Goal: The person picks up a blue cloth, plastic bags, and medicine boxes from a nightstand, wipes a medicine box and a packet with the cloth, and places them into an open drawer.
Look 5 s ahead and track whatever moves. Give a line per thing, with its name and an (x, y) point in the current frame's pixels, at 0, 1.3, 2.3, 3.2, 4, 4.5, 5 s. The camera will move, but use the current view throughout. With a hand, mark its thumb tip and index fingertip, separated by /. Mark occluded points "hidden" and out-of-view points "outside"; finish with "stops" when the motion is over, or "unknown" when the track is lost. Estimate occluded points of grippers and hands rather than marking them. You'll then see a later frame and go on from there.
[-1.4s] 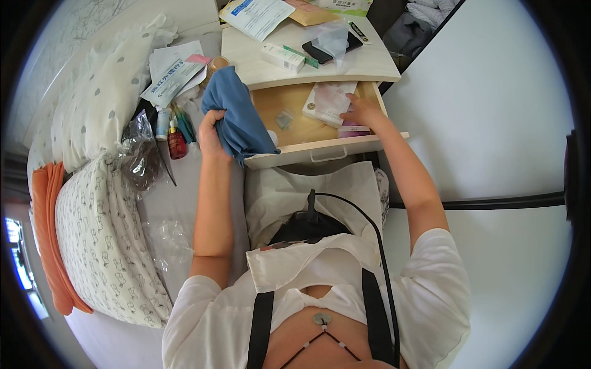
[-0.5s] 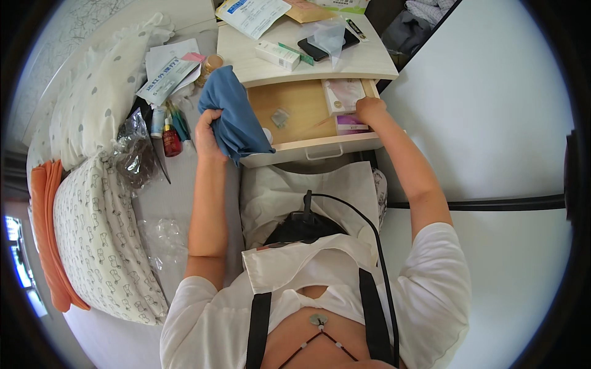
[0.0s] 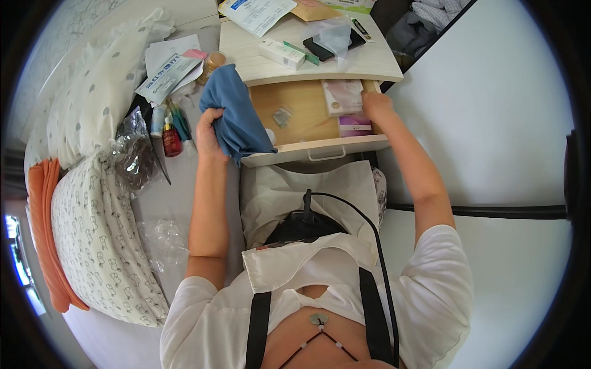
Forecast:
flat white and pink box: (344, 97) (295, 96) (306, 92) (304, 92) (336, 90) stops
purple pouch with white cap: (355, 125) (355, 125) (353, 119) (309, 138) stops
right hand: (367, 105)/(366, 101) (310, 108)/(296, 82) (345, 99)/(346, 93) (311, 110)/(288, 94) (324, 97)/(308, 84) (321, 144)/(311, 133) (320, 132)/(313, 128)

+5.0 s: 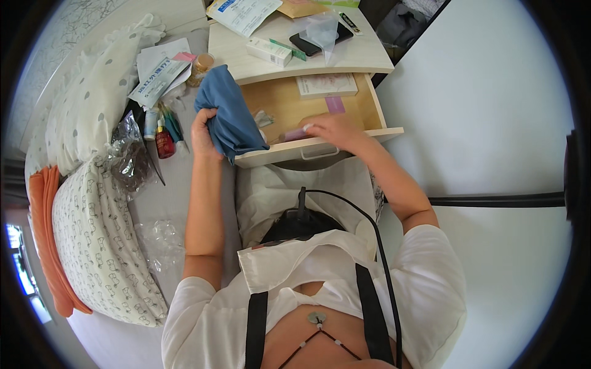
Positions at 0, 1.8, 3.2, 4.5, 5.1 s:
blue cloth: (228, 112) (222, 110) (197, 106) (206, 98) (207, 103)
purple pouch with white cap: (299, 134) (335, 122) (315, 122) stops
left hand: (214, 110)/(223, 98) (208, 108)/(216, 98) (184, 108)/(182, 93) (194, 103)/(196, 89) (192, 103)/(187, 81)
right hand: (312, 128)/(304, 125) (321, 117)/(314, 115) (266, 145)/(257, 132) (269, 9)/(274, 7) (267, 7)/(267, 9)

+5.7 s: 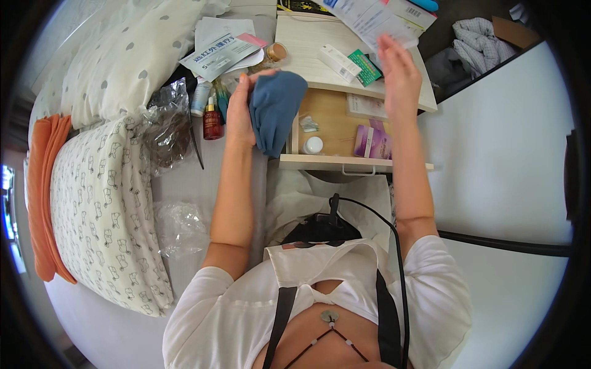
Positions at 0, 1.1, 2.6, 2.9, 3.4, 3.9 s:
blue cloth: (276, 109) (258, 129) (274, 98) (351, 43) (311, 115) (332, 150)
white medicine packet with blue label and yellow stripes: (371, 18) (259, 47) (304, 70) (309, 101) (270, 84) (323, 74)
left hand: (243, 75)/(273, 72) (233, 79)/(244, 65) (244, 97)/(277, 76) (268, 91)/(306, 78) (228, 83)/(260, 63) (324, 111)/(325, 77)
right hand: (391, 51)/(384, 42) (318, 125)/(324, 93) (275, 135)/(266, 118) (351, 68)/(351, 46) (326, 138)/(316, 122) (348, 115)/(337, 89)

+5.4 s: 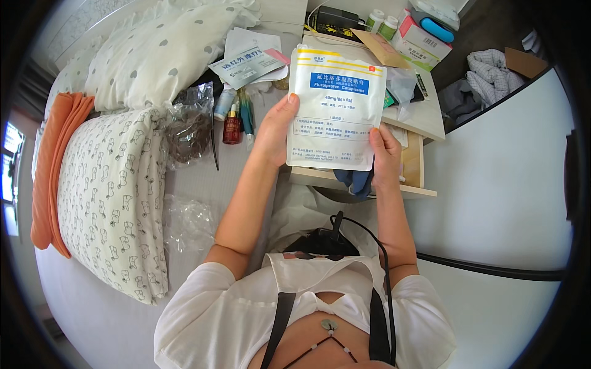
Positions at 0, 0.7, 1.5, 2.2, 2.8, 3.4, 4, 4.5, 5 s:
blue cloth: (356, 181) (400, 134) (325, 134) (364, 151) (316, 157) (327, 142) (339, 127) (307, 150) (331, 143)
white medicine packet with blue label and yellow stripes: (335, 109) (328, 103) (329, 103) (327, 107) (325, 102) (322, 97) (329, 101) stops
left hand: (294, 95)/(314, 92) (286, 92)/(308, 85) (278, 95)/(310, 94) (280, 95)/(313, 91) unknown
right hand: (373, 131)/(364, 122) (432, 119)/(428, 113) (297, 155)/(286, 144) (383, 154)/(371, 132) (334, 165)/(320, 150) (340, 155)/(333, 133) (343, 141)/(336, 120) (319, 163)/(307, 144) (341, 153)/(335, 134)

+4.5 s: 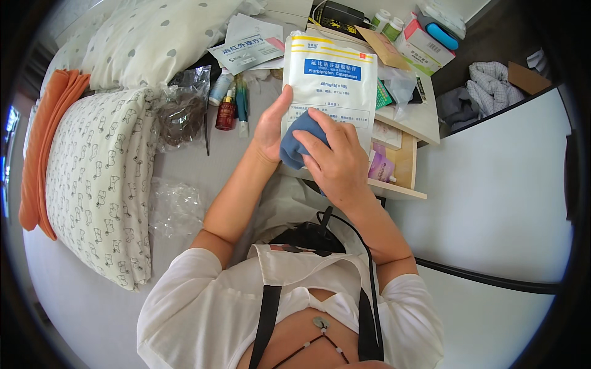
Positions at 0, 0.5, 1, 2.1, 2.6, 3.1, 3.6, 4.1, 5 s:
blue cloth: (301, 140) (326, 135) (360, 131) (391, 127) (321, 136) (358, 134) (331, 147) (297, 133) (363, 149)
right hand: (312, 155)/(303, 134) (336, 147)/(332, 127) (363, 138)/(366, 117) (395, 125)/(399, 105) (322, 157)/(319, 134) (362, 141)/(363, 119) (338, 159)/(333, 139) (306, 151)/(295, 127) (370, 147)/(372, 127)

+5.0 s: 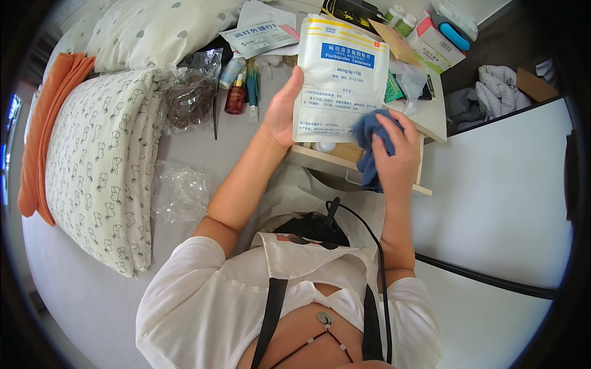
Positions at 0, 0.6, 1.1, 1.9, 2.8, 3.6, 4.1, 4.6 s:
blue cloth: (374, 140) (393, 169) (393, 171) (380, 168) (382, 161) (419, 114) (368, 118) (385, 111)
white medicine packet with blue label and yellow stripes: (341, 81) (345, 92) (340, 87) (364, 81) (375, 72) (362, 76) (364, 82) (354, 74)
left hand: (294, 67)/(335, 69) (297, 70)/(335, 72) (295, 67)/(332, 69) (339, 105)/(339, 75) (320, 96)/(347, 73) (336, 92)/(358, 84) (335, 93)/(361, 88) (331, 91)/(356, 81)
right hand: (380, 138)/(383, 118) (409, 127)/(387, 129) (396, 139)/(383, 134) (381, 134)/(374, 129) (389, 128)/(385, 133) (422, 103)/(433, 96) (366, 140)/(363, 117) (382, 133)/(383, 108)

